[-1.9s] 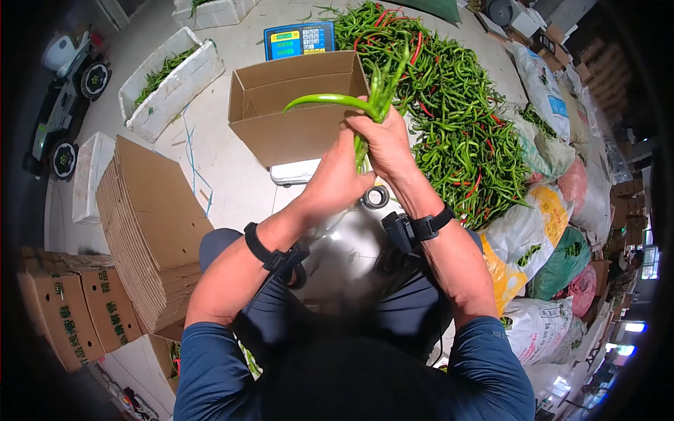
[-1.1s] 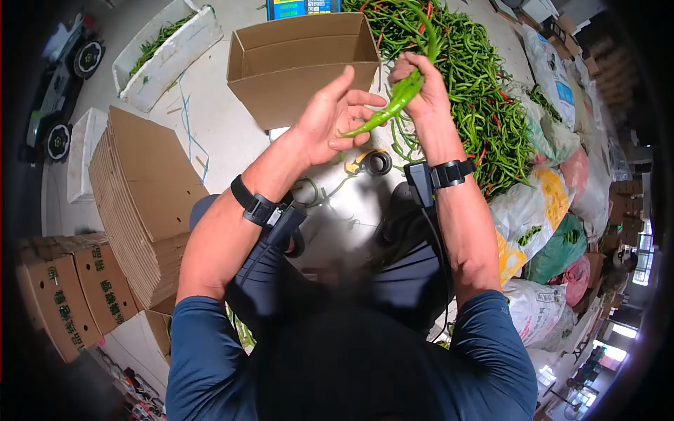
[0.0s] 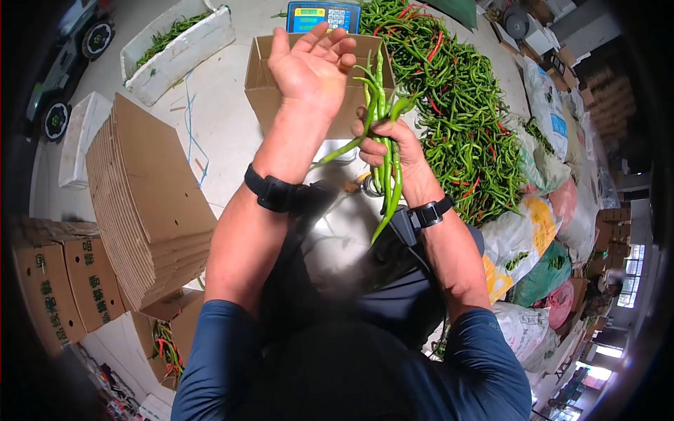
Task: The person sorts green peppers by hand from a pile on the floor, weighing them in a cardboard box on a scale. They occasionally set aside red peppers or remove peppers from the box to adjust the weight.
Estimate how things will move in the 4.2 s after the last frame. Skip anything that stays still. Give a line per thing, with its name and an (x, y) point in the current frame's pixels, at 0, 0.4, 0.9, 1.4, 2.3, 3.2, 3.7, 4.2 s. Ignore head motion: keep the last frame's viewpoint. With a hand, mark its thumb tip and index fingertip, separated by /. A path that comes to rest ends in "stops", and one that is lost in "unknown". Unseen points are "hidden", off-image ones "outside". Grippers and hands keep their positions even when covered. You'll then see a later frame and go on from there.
bunch of green peppers: (385, 142) (392, 120) (416, 39) (320, 92) stops
bunch of green peppers: hidden hidden hidden hidden hidden (465, 152) (479, 168) (515, 179)
left hand: (277, 31)/(330, 26) (237, 41)/(263, 39) (230, 59)/(239, 55) (232, 68)/(239, 67) (363, 120)/(365, 125) (376, 127)/(375, 131) (378, 131)/(378, 136) (389, 136)/(389, 141)
right hand: (379, 126)/(361, 113) (392, 100)/(374, 91) (381, 23)/(377, 23) (323, 61)/(331, 39) (452, 191)/(463, 191) (457, 153)/(468, 147) (475, 177)/(484, 170) (521, 179)/(527, 170)

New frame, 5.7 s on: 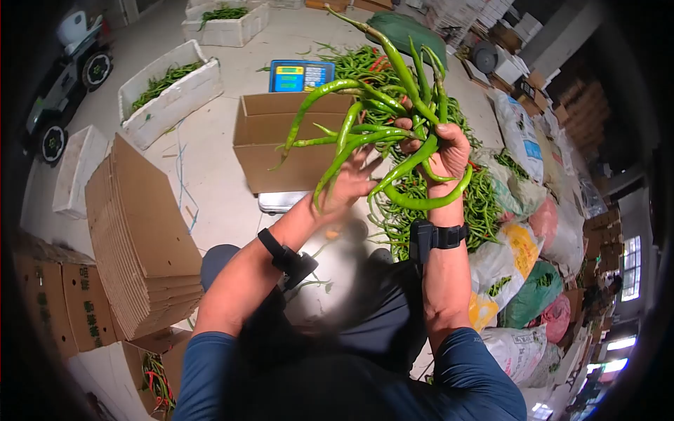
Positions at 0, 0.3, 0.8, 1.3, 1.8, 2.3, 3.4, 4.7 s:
bunch of green peppers: (409, 124) (357, 116) (337, 104) (349, 99) (354, 91) (357, 88) (375, 95) (353, 96)
curled green pepper: (427, 202) (380, 201) (359, 178) (375, 158) (375, 152) (377, 150) (382, 149) (373, 149)
left hand: (376, 180)/(373, 135) (303, 122)/(328, 89) (294, 80)/(299, 74) (290, 74)/(304, 72) (282, 73)/(290, 69) (284, 73)/(284, 76) (276, 97)/(290, 102) (341, 92)/(336, 111)
right hand: (442, 129)/(407, 100) (384, 125)/(359, 98) (356, 109)/(342, 94) (369, 102)/(353, 89) (371, 97)/(357, 85) (374, 96)/(360, 86) (382, 94)/(370, 80) (356, 97)/(345, 86)

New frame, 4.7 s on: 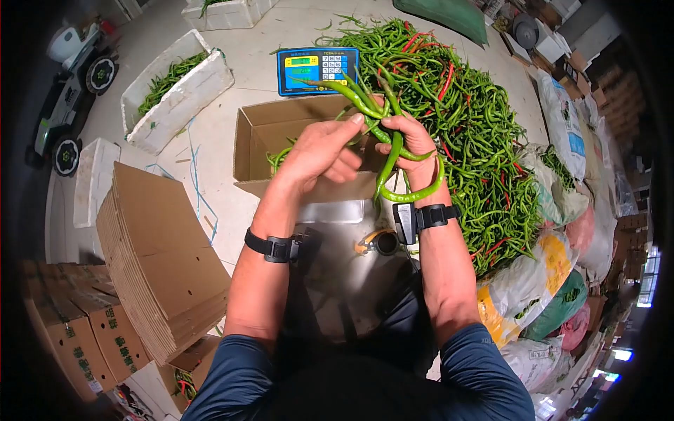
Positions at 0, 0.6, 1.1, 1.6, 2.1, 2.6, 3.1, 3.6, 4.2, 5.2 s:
bunch of green peppers: (383, 118) (351, 137) (329, 116) (297, 107) (286, 101) (307, 100) (317, 106) (318, 114) (315, 104) (333, 156)
curled green pepper: (409, 197) (390, 194) (394, 185) (388, 142) hidden hidden hidden hidden hidden hidden
long green pepper: hidden hidden hidden hidden hidden (337, 107) (352, 108) (355, 110) (416, 116) (423, 124)
left hand: (364, 121)/(359, 138) (346, 115)/(349, 116) (306, 90)/(311, 89) (275, 93)/(274, 70) (265, 86)/(258, 78) (288, 95)/(274, 73) (287, 106)/(279, 78) (290, 112)/(289, 68) (289, 103)/(282, 81) (302, 106)/(298, 101)
right hand: (387, 120)/(371, 99) (352, 115)/(337, 118) (364, 104)/(345, 110) (399, 97)/(393, 102) (343, 114)/(345, 109) (352, 101)/(346, 101) (373, 100)/(366, 104) (387, 105)/(380, 101) (451, 106)/(444, 105) (460, 110)/(453, 113)

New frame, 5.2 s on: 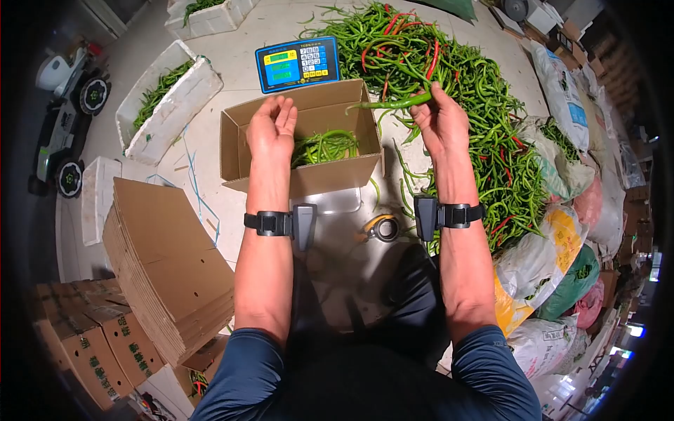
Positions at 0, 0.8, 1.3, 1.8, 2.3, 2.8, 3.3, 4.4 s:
long green pepper: (400, 103) (359, 212) hidden hidden hidden hidden hidden hidden
small bunch of green and red peppers: hidden hidden hidden hidden hidden (402, 185) (433, 179) (407, 262)
left hand: (275, 101)/(273, 97) (333, 231)/(336, 215) (333, 265)/(333, 238) (344, 251)/(349, 226) (340, 244)/(339, 219) (340, 254)/(335, 231) (342, 271)/(338, 245) (352, 288)/(361, 264)
right hand: (438, 84)/(431, 89) (468, 113)/(457, 119) (456, 216)/(454, 217) (408, 184)/(411, 186) (416, 146)/(419, 149) (405, 187)/(409, 186) (436, 177)/(430, 175) (405, 264)/(408, 263)

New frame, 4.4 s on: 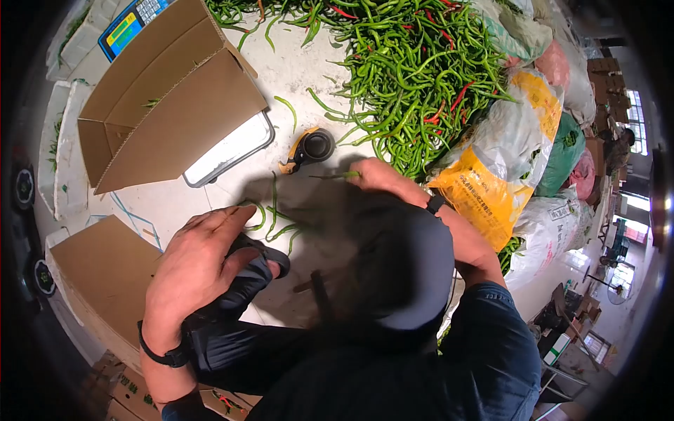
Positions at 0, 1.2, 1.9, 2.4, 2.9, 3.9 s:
small bunch of green and red peppers: (353, 176) (415, 117) (476, 84) (303, 163) (311, 134) (36, 212)
curved green pepper: hidden hidden outside (245, 177) (118, 99) (68, 191)
left hand: (250, 256)/(248, 213) (255, 239)/(257, 192) (359, 190)/(358, 144) (293, 206)/(302, 141) (179, 190)/(173, 151) (156, 217)/(139, 168)
right hand: (350, 180)/(354, 177) (435, 117)/(428, 107) (488, 75)/(436, 80) (289, 93)/(276, 127) (284, 53)/(273, 98) (60, 58)/(90, 106)

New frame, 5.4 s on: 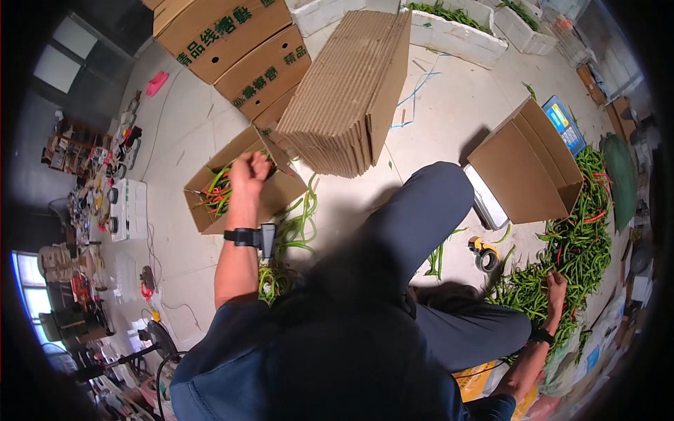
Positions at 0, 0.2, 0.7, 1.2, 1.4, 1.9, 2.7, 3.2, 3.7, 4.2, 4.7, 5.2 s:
small bunch of green and red peppers: (237, 177) (251, 183) hidden hidden hidden hidden hidden hidden hidden hidden hidden hidden
bunch of green peppers: hidden hidden hidden hidden hidden (503, 313) (554, 356) (594, 313) (588, 246) (579, 221) (569, 222) (567, 231)
left hand: (250, 152)/(256, 152) (331, 117)/(331, 122) (542, 169)/(541, 170) (549, 238)/(544, 239) (547, 236)/(543, 238) (544, 240)/(539, 240) (545, 277)/(543, 280) (569, 295)/(573, 287) (589, 223)/(598, 217) (582, 202)/(588, 200) (581, 207)/(584, 198) (582, 212)/(584, 201)
right hand: (551, 271)/(550, 270) (534, 290)/(533, 292) (476, 327)/(476, 329) (499, 312)/(519, 308) (494, 311)/(511, 303) (496, 312)/(502, 307) (559, 352)/(561, 349) (598, 317)/(600, 308) (595, 242)/(590, 230) (584, 221)/(577, 211) (573, 222)/(565, 217) (574, 230)/(565, 222)

